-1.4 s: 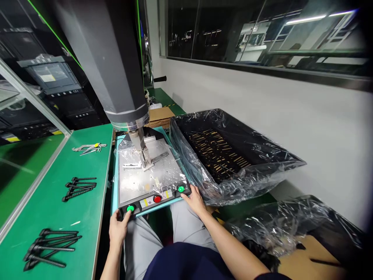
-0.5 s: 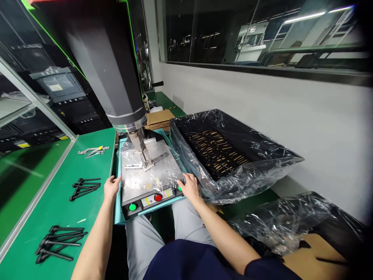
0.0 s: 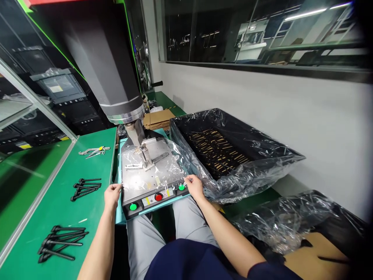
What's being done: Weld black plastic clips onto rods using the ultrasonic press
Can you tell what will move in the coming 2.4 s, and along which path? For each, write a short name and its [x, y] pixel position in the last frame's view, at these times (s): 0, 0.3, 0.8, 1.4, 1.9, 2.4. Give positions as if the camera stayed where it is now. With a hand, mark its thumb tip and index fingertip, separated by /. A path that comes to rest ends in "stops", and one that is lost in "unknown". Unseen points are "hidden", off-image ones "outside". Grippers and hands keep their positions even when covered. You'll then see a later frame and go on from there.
clear plastic film sheet: [153, 170] [157, 190] [159, 202] [150, 189] stops
black plastic rod with round head: [146, 154] [146, 154] [146, 154] [144, 154] [153, 167] [109, 200]
left hand: [122, 184]/[120, 187] [123, 208]/[121, 212] [128, 216]/[124, 219] unknown
right hand: [186, 178]/[186, 179] [188, 184]/[192, 186] [190, 189]/[194, 182] [140, 149]/[140, 150] [143, 175]/[146, 166] [129, 197]/[132, 192]

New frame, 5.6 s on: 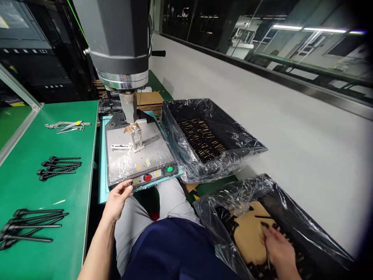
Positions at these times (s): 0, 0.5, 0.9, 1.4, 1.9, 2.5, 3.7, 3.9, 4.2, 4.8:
clear plastic film sheet: [140, 170] [140, 170] [140, 170] [140, 170] [140, 170] [140, 170] [135, 170] [133, 162] [129, 143] [131, 128]
black plastic rod with round head: hidden [157, 190] [157, 192] [156, 175] [150, 129] [134, 133] stops
small round black plastic clip: hidden [151, 189] [154, 189] [154, 174] [150, 123] [133, 127] [133, 129] [133, 129] [133, 129] hidden
left hand: [134, 186]/[133, 180] [155, 194]/[155, 183] [156, 194]/[156, 184] [157, 185]/[153, 169] [141, 198]/[140, 191] [136, 204]/[134, 195] [114, 171]/[110, 171] [110, 170]/[108, 172] [104, 150]/[101, 154] [108, 124]/[105, 126]

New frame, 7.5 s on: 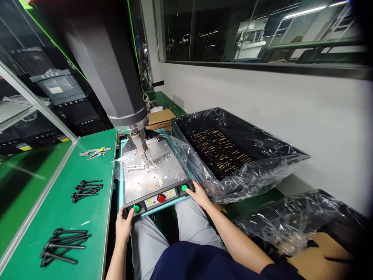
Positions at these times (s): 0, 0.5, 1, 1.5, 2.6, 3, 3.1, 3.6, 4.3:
clear plastic film sheet: [150, 154] [150, 154] [151, 163] [140, 158] [149, 165] stops
black plastic rod with round head: [146, 157] [146, 157] [146, 157] [145, 154] [144, 191] [136, 197] [127, 199] [72, 231] [80, 231]
small round black plastic clip: hidden hidden hidden [144, 148] [144, 188] [137, 194] [124, 194] [63, 226] [73, 225]
left hand: [133, 207]/[126, 203] [135, 174]/[135, 175] [132, 168]/[130, 167] [133, 165]/[131, 163] [149, 204]/[150, 201] [143, 207]/[143, 204] [138, 210]/[137, 208] [84, 230]/[84, 236] [80, 237]/[73, 244]
right hand: [187, 189]/[189, 180] [180, 170]/[183, 164] [161, 172]/[159, 175] [141, 150]/[141, 148] [139, 199]/[140, 189] [131, 205]/[130, 193] [131, 206]/[129, 188] [139, 214]/[138, 202] [187, 177]/[186, 171]

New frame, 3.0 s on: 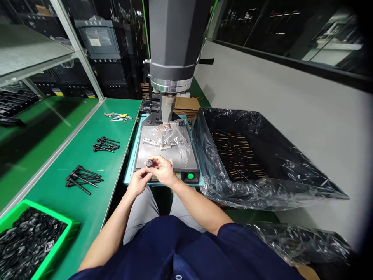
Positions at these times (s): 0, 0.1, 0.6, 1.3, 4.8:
black plastic rod with round head: [149, 164] [140, 163] [91, 171] stops
small round black plastic clip: [149, 163] [137, 158] [85, 164] stops
left hand: [153, 174]/[153, 172] [148, 175]/[147, 173] [100, 173]/[99, 178] [97, 177]/[90, 180] unknown
right hand: [146, 168]/[147, 158] [145, 169]/[146, 154] [149, 178]/[149, 169] [205, 164]/[204, 158] unknown

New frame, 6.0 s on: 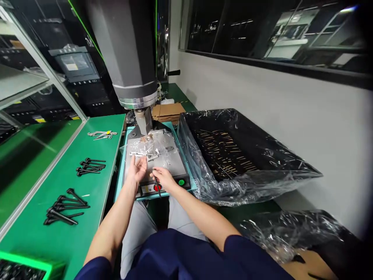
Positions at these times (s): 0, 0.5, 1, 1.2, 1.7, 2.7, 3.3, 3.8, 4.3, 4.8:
clear plastic film sheet: [150, 149] [148, 149] [150, 149] [150, 148] [148, 145] [155, 142] [156, 142] [152, 143] [149, 141] [149, 141]
black plastic rod with round head: [157, 184] [153, 155] [149, 142] stops
left hand: [135, 156]/[141, 157] [145, 154]/[142, 154] [143, 146]/[139, 147] [142, 144]/[139, 145] [141, 143]/[138, 143] [147, 144]/[145, 145] [143, 142]/[144, 146] [150, 146]/[148, 149] [136, 175]/[132, 173] [132, 188]/[123, 182]
right hand: [152, 171]/[152, 170] [150, 152]/[151, 147] [147, 141]/[148, 136] [145, 140]/[147, 136] [147, 138]/[147, 136] [154, 154]/[153, 146] [166, 157]/[165, 150] [172, 158]/[172, 150] [181, 178]/[184, 168] [183, 183]/[188, 172]

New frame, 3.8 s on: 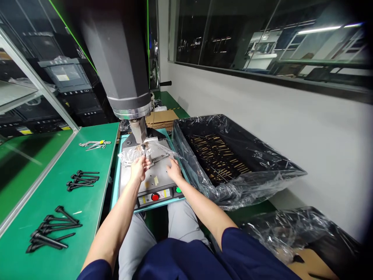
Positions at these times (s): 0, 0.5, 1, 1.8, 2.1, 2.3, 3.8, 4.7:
black plastic rod with round head: [145, 152] [145, 152] [145, 152] hidden hidden hidden [148, 164] [95, 187]
left hand: [145, 155]/[144, 158] [132, 186]/[128, 184] [128, 201]/[119, 195] [127, 204]/[120, 198] [126, 189]/[125, 188] [140, 168]/[143, 170] [138, 156]/[135, 158] [100, 181]/[97, 185]
right hand: [168, 165]/[168, 158] [179, 186]/[181, 174] [181, 190]/[186, 179] [181, 192]/[185, 179] [181, 189]/[184, 180] [180, 186]/[180, 180] [145, 167]/[148, 163] [140, 187]/[142, 180]

